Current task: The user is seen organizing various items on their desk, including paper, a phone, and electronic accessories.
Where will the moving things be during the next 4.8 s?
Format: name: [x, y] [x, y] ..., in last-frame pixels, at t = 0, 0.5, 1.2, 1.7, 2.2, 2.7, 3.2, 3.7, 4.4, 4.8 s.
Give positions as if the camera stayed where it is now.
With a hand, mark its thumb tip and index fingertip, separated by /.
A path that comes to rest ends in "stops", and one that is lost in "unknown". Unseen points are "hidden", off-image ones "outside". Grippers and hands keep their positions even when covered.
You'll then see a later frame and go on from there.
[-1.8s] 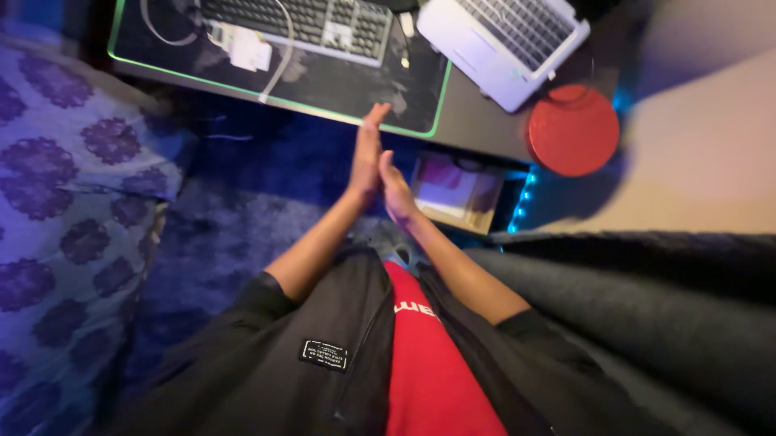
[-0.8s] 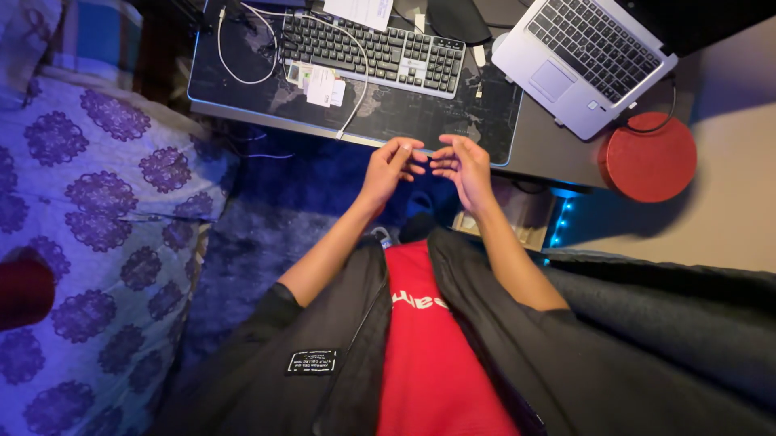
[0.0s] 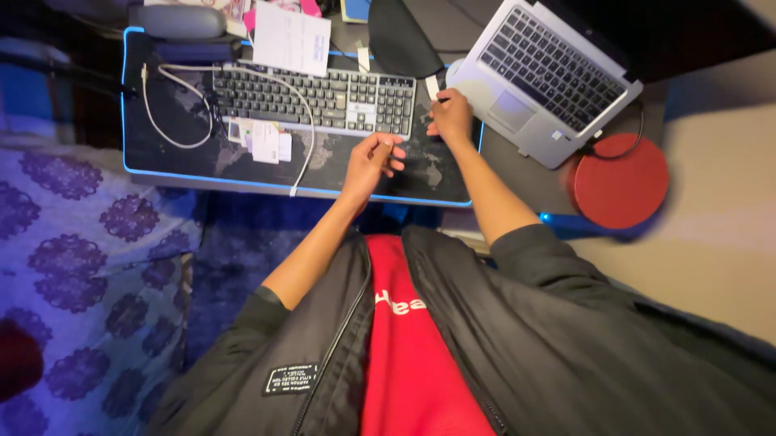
small cream paper scrap: [432, 87] [435, 88] [429, 104] [418, 113] [385, 115] [395, 152] [402, 130] [414, 128] stops
small folded white paper scrap: [363, 57] [363, 57] [363, 57] [363, 57] [363, 57] [363, 57] [363, 57] [368, 69] [365, 76] [363, 81]
left hand: [388, 142]/[400, 142] [393, 139]/[403, 142] [393, 131]/[402, 135] [410, 119]/[410, 121] [380, 119]/[378, 117] [390, 152]/[384, 138] [356, 116]/[358, 113] [369, 81]/[365, 66] [363, 77]/[365, 66] [357, 64]/[361, 66]
right hand: [433, 102]/[436, 95] [436, 95]/[446, 86] [421, 109]/[427, 117] [417, 115]/[418, 124] [422, 117]/[423, 113] [387, 123]/[383, 157] [403, 111]/[382, 116] [420, 105]/[399, 110] [416, 109]/[395, 111] [416, 113]/[398, 117]

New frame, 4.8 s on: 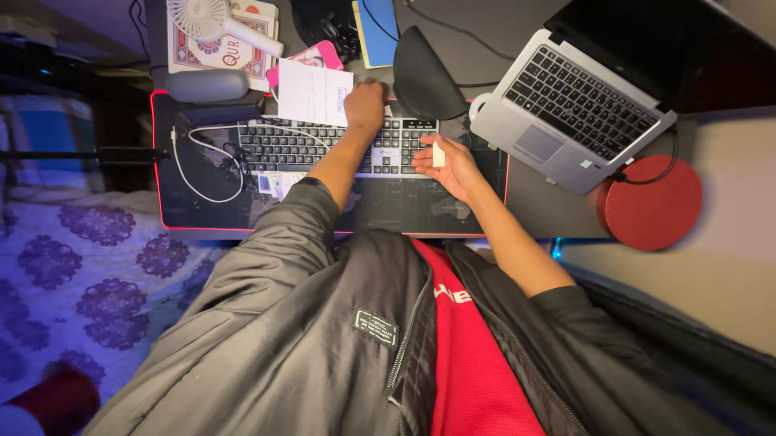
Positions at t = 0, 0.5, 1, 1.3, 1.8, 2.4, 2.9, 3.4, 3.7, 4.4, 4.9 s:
white handwritten paper: [314, 93] [314, 93] [314, 93] [314, 93] [305, 99] [421, 148] [431, 165] [456, 155] [457, 145] [458, 142] [462, 138]
small cream paper scrap: [438, 155] [435, 156] [435, 158] [438, 163] [462, 136] [458, 144] [459, 159] hidden hidden hidden hidden
phone in pink case: [315, 56] [315, 56] [315, 56] [312, 62] [319, 65] [319, 76] stops
left hand: [379, 96]/[382, 98] [379, 111]/[387, 110] [373, 104]/[386, 98] [355, 89]/[360, 56] [341, 94]/[352, 87] [409, 115]/[407, 104] [420, 135]/[411, 130] [384, 101]/[393, 97] [396, 104]/[402, 111] [398, 112]/[401, 113] [397, 110]/[404, 107]
right hand: [440, 135]/[422, 140] [437, 135]/[419, 141] [437, 138]/[419, 144] [438, 145]/[423, 147] [456, 136]/[451, 127] [460, 130]/[452, 129] [470, 135]/[440, 149] [476, 145]/[461, 140] [472, 134]/[459, 129] stops

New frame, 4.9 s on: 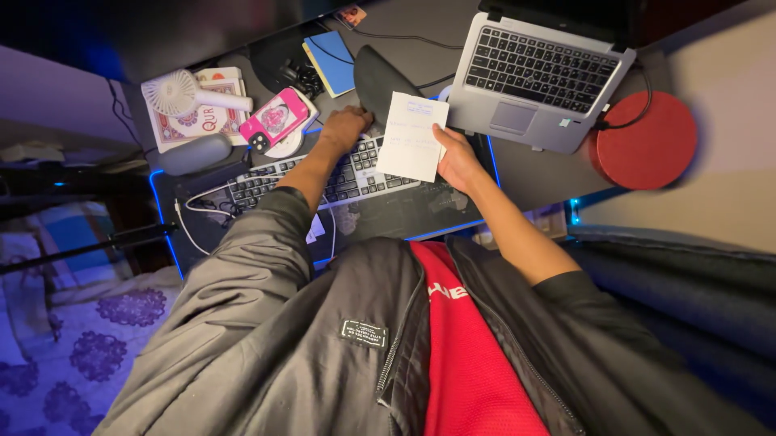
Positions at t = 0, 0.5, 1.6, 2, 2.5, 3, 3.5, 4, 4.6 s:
white handwritten paper: [412, 137] [418, 137] [455, 149] [455, 179] [482, 241] [505, 277] [532, 279] [514, 250] [505, 243]
small cream paper scrap: hidden hidden hidden hidden [505, 251] [532, 303] hidden hidden hidden
left hand: [361, 126]/[368, 121] [395, 144]/[401, 135] [446, 184]/[451, 164] [461, 213]/[465, 189] [458, 243]/[456, 242] [484, 278]/[480, 280] [516, 294]/[508, 290] [501, 263]/[494, 259] [490, 263]/[490, 261]
right hand: [435, 126]/[420, 124] [434, 119]/[418, 121] [454, 162]/[448, 166] [470, 180]/[462, 192] [518, 222]/[496, 240] [538, 277]/[518, 289] [542, 297]/[538, 298] [530, 265]/[531, 265] [524, 241]/[524, 239]

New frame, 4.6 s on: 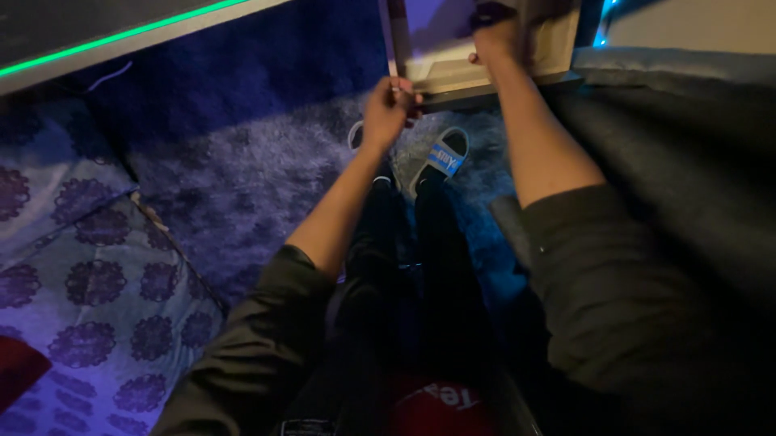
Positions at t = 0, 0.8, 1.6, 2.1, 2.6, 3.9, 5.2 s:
white handwritten paper: [443, 42] [373, 55] stops
small cream paper scrap: hidden [485, 46] [462, 102] [450, 130] [454, 143] [425, 130] hidden
small folded white paper scrap: hidden hidden hidden hidden hidden [407, 125] [409, 93]
wooden drawer: [475, 46] [475, 46] [475, 46] [415, 43] [419, 49] [386, 99] [386, 99]
left hand: [409, 90]/[409, 85] [378, 17]/outside [307, 45]/[345, 25] [356, 93]/[373, 102] [369, 112]/[371, 112] [413, 127]/[413, 116] [403, 96]/[406, 96]
right hand: [480, 32]/[481, 29] outside/[503, 4] [430, 22]/[422, 42] [436, 83]/[446, 90] [443, 101]/[451, 103] [429, 75]/[399, 96] [484, 67]/[481, 59]

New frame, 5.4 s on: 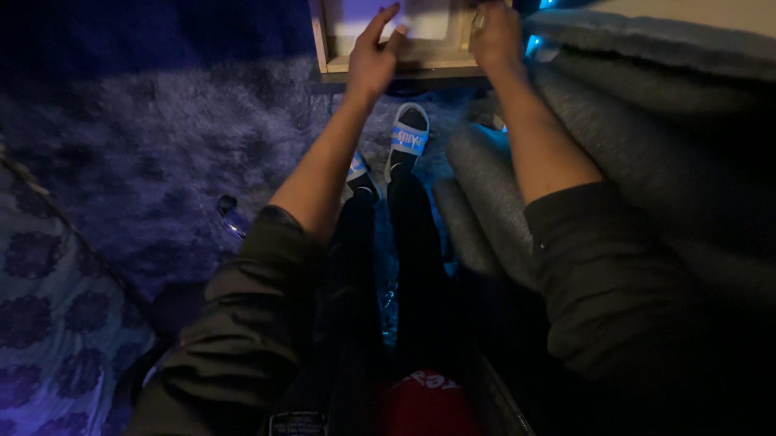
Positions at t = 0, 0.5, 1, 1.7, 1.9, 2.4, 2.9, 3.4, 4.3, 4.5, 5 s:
wooden drawer: [412, 27] [412, 27] outside outside outside hidden hidden hidden hidden hidden hidden
left hand: [401, 28]/[394, 3] [361, 26]/[389, 24] [336, 60]/[365, 54] outside outside outside [355, 31]/[361, 9] [167, 66]/[173, 13] unknown
right hand: [478, 26]/[485, 6] [460, 44]/[442, 80] [465, 41]/[446, 61] outside outside outside [390, 33]/[369, 29] [215, 85]/[186, 62] unknown

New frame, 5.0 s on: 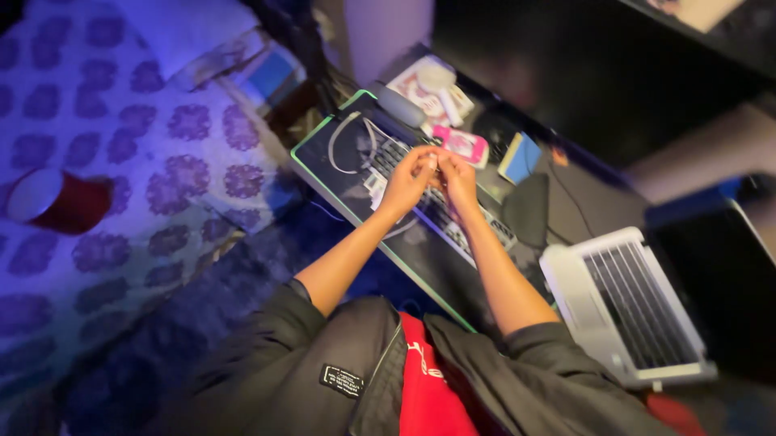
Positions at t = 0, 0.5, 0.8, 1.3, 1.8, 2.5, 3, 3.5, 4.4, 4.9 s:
phone in pink case: [455, 143] [455, 143] [455, 143] [455, 143] [455, 143] [455, 143] [455, 143] [455, 143] [526, 124] [521, 190]
left hand: [432, 164]/[436, 152] [361, 2]/outside [352, 6]/outside [348, 0]/outside [377, 30]/outside [538, 225]/[538, 206] [517, 228]/[520, 223] [490, 164]/[496, 161] [457, 156]/[464, 153] [520, 192]/[527, 191]
right hand: [442, 156]/[431, 152] outside outside outside [435, 7]/outside [547, 241]/[527, 219] [548, 265]/[546, 260] [551, 230]/[558, 224] [538, 144]/[544, 120] [500, 195]/[535, 196]

